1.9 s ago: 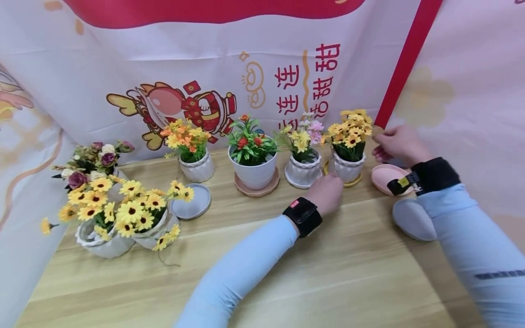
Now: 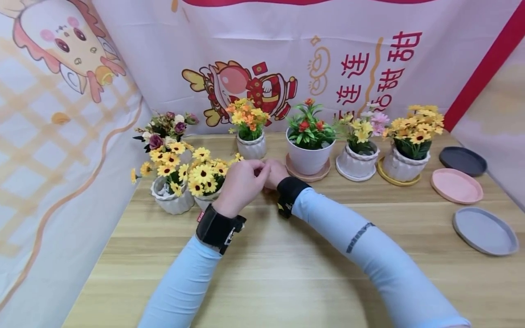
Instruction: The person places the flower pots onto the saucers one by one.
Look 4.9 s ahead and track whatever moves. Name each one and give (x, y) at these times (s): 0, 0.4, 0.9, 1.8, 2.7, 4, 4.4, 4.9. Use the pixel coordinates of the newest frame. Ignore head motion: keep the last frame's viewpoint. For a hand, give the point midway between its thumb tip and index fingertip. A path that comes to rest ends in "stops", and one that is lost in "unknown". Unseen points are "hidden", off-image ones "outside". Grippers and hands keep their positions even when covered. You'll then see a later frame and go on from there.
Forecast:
small light gray saucer: hidden (264, 193) (289, 197) (276, 208) (265, 207) (265, 202) (265, 202) (270, 204)
white pot with dense yellow daisies and a drooping sprig: (208, 188) (208, 188) (208, 188) (208, 188) (208, 188) (212, 187) (220, 187) (246, 184)
left hand: (265, 171) (267, 171) (270, 181) (260, 200) (191, 198) (197, 188) (204, 184) (230, 182)
right hand: (254, 175) (265, 178) (300, 189) (287, 199) (277, 198) (276, 194) stops

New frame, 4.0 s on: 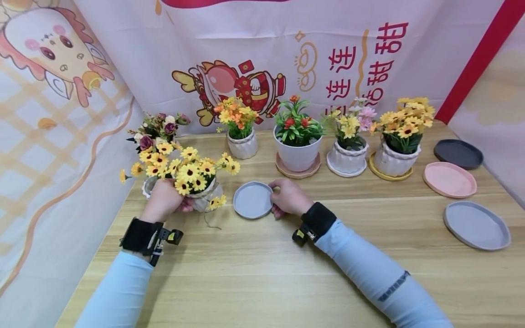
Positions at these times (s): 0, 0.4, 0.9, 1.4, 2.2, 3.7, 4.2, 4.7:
small light gray saucer: (253, 200) (252, 200) (257, 201) (255, 208) stops
white pot with dense yellow daisies and a drooping sprig: (201, 186) (208, 186) (232, 182) (248, 185) stops
left hand: (186, 187) (192, 183) (217, 181) (232, 182) (232, 188) (227, 224) (292, 239) (330, 214)
right hand: (265, 192) (265, 192) (265, 191) (265, 190) (265, 190) (448, 179) unknown

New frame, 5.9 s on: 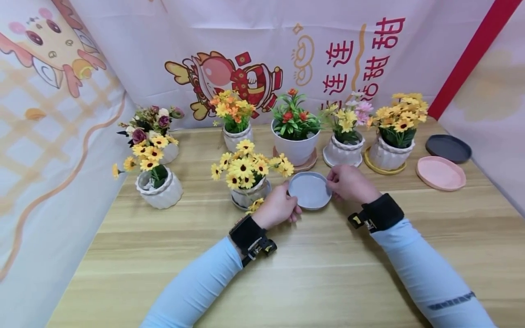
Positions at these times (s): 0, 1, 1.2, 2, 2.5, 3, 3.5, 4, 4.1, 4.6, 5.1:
blue-gray saucer: (310, 190) (314, 194) (315, 194) (315, 194) (314, 193) (315, 192) (316, 193) (317, 194) (317, 195) (317, 195) (316, 206)
white pot with orange and yellow flowers: (236, 123) (236, 123) (236, 123) (236, 123) (238, 123) (238, 124) (226, 118) (227, 86) (232, 82) (297, 115) (314, 163)
left hand: (292, 189) (300, 197) (294, 186) (214, 128) (224, 131) (229, 128) (220, 128) (219, 97) (225, 93) (285, 119) (307, 154)

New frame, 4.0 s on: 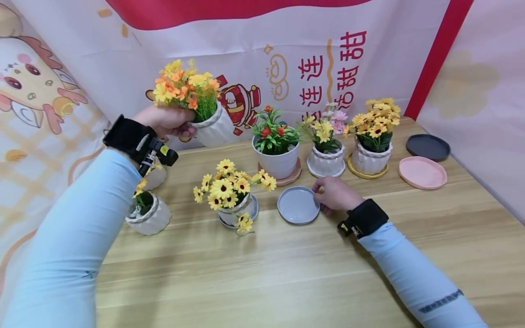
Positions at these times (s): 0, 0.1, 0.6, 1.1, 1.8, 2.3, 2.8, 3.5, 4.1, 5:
blue-gray saucer: (299, 205) (299, 205) (299, 206) (298, 218) (300, 219) (301, 221) (299, 222) stops
white pot with orange and yellow flowers: (202, 108) (205, 104) (269, 130) (293, 175) (298, 185) stops
pink saucer: (422, 172) (422, 172) (422, 172) (422, 172) (422, 172) (422, 172) (422, 172) (422, 172) (422, 172) (392, 184)
left hand: (196, 119) (201, 114) (259, 135) (285, 167) (286, 183) (284, 186) (280, 198) (325, 232) (362, 208) (351, 198)
right hand: (310, 195) (310, 195) (309, 195) (310, 196) (308, 189) (308, 189) (308, 188) (392, 163) (438, 171) (405, 182)

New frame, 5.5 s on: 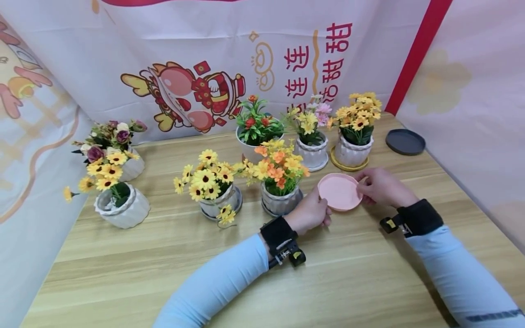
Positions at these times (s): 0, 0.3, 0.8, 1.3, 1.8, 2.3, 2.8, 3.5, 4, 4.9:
white pot with sparse yellow daisies: (117, 195) (117, 195) (117, 195) (117, 195) (117, 195) (117, 195) (118, 196) (109, 187) (147, 127) (345, 133)
left hand: (323, 197) (318, 197) (319, 205) (241, 211) (70, 185) (81, 198) (107, 205) (95, 202) (127, 144) (321, 139)

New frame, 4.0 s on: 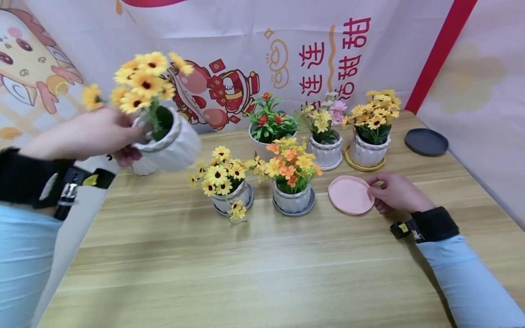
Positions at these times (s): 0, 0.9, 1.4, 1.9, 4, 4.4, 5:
pink saucer: (351, 195) (351, 194) (350, 204) (350, 208) (343, 207) stops
white pot with sparse yellow daisies: (162, 124) (359, 132) (368, 168) (362, 179) stops
dark charcoal saucer: (427, 142) (427, 142) (427, 142) (427, 142) hidden (422, 145) (411, 163)
left hand: (144, 140) (334, 137) (345, 167) (341, 175) (162, 146) (156, 149) (164, 153)

